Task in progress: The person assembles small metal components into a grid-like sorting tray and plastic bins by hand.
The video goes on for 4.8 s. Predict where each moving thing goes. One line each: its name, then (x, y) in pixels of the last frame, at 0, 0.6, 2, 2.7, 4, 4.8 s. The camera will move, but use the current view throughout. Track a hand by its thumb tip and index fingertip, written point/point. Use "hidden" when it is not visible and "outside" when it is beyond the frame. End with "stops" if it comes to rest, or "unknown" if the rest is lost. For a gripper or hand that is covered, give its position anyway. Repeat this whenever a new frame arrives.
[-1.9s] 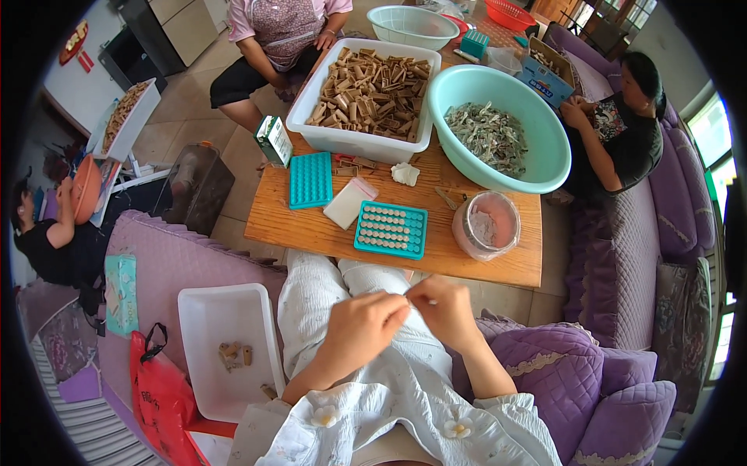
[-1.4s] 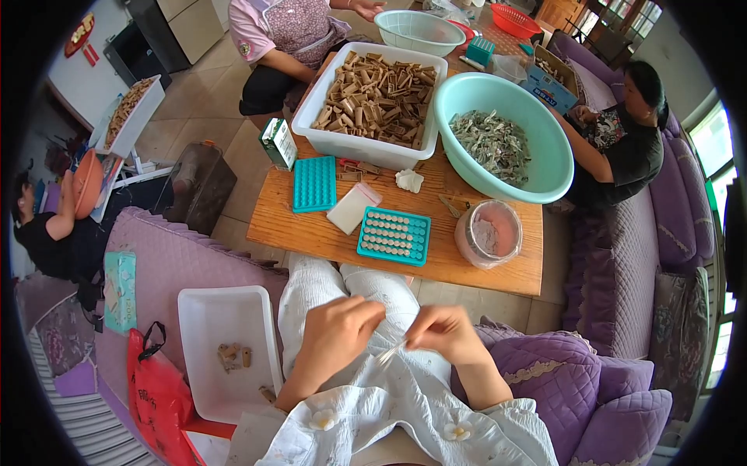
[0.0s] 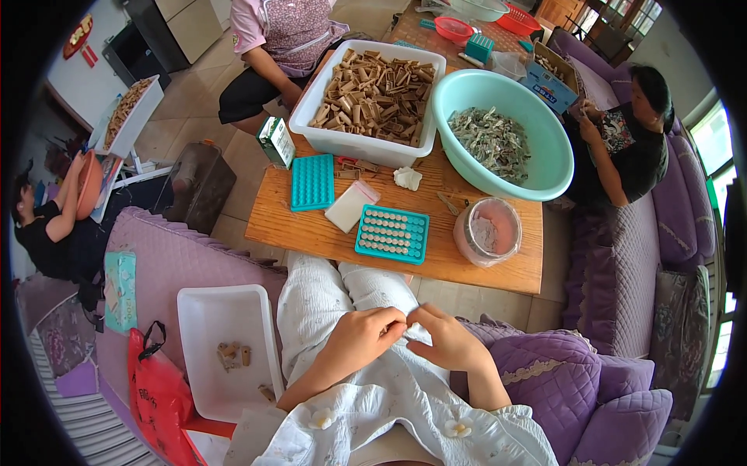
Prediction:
brown plastic casing: hidden hidden hidden (364, 301) (379, 280) (372, 276)
small metal strip component with wire leads: hidden (400, 305) (393, 305) (393, 297) (383, 282) (376, 276)
left hand: (402, 328)/(398, 325) (401, 311)/(395, 293) (391, 313)/(381, 297) (344, 271)/(372, 270) (380, 286)/(380, 265) (376, 285)/(374, 260)
right hand: (411, 343)/(408, 332) (411, 307)/(408, 299) (396, 308)/(399, 292) (397, 303)/(403, 300) (391, 291)/(395, 289) (387, 286)/(387, 282)

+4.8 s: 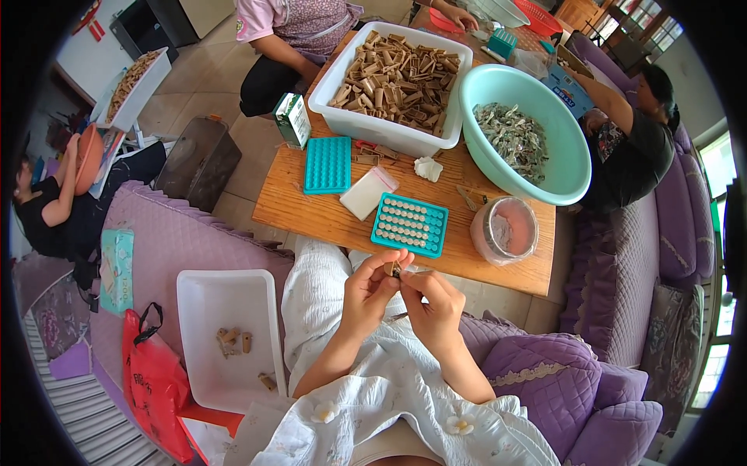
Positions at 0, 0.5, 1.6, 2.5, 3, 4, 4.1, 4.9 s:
brown plastic casing: (392, 270) (386, 264) (375, 263) (373, 261) (380, 267) (375, 269) (381, 270) (374, 270)
small metal strip component with wire leads: (397, 270) (385, 262) (374, 260) (372, 259) (373, 261) (375, 264) stops
left hand: (396, 279)/(396, 253) (385, 268)/(388, 244) (368, 261)/(370, 239) (369, 258)/(367, 236) (376, 264)/(376, 242) (371, 264)/(376, 246) (376, 265)/(381, 247) (369, 262)/(378, 253)
right hand: (408, 281)/(409, 277) (400, 285)/(398, 271) (448, 235)/(451, 217) (426, 211)/(423, 206) (390, 258)/(391, 249) (422, 236)/(425, 227) (402, 259)/(403, 251) (425, 220)/(428, 214)

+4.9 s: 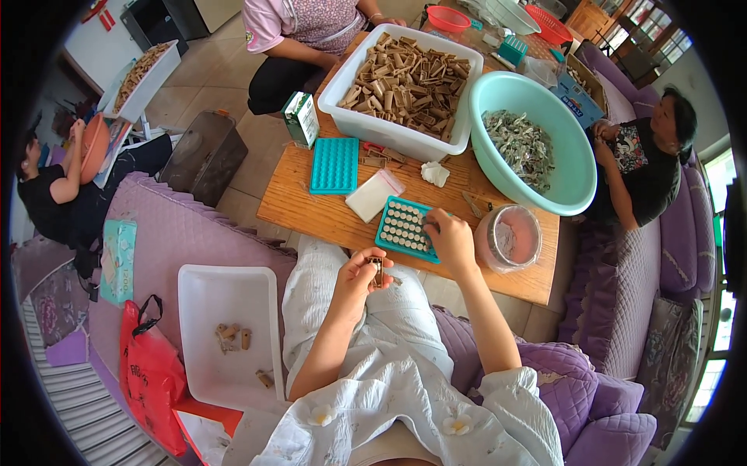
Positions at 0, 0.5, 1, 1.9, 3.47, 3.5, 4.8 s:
brown plastic casing: (377, 273) (383, 273) (394, 284) (404, 285) (368, 264) (368, 263) (384, 263)
silver button cell: (423, 220) (407, 245) hidden hidden hidden hidden hidden
left hand: (372, 264)/(382, 255) (380, 266)/(389, 256) (392, 276)/(401, 264) (404, 278)/(414, 267) (368, 260)/(374, 246) (367, 258)/(373, 245) (377, 268)/(380, 240)
right hand: (430, 224)/(433, 219) (412, 249)/(415, 242) (404, 279)/(405, 272) (417, 280)/(419, 275) (411, 103)/(414, 95) (412, 100)/(413, 94) (417, 274)/(419, 256)

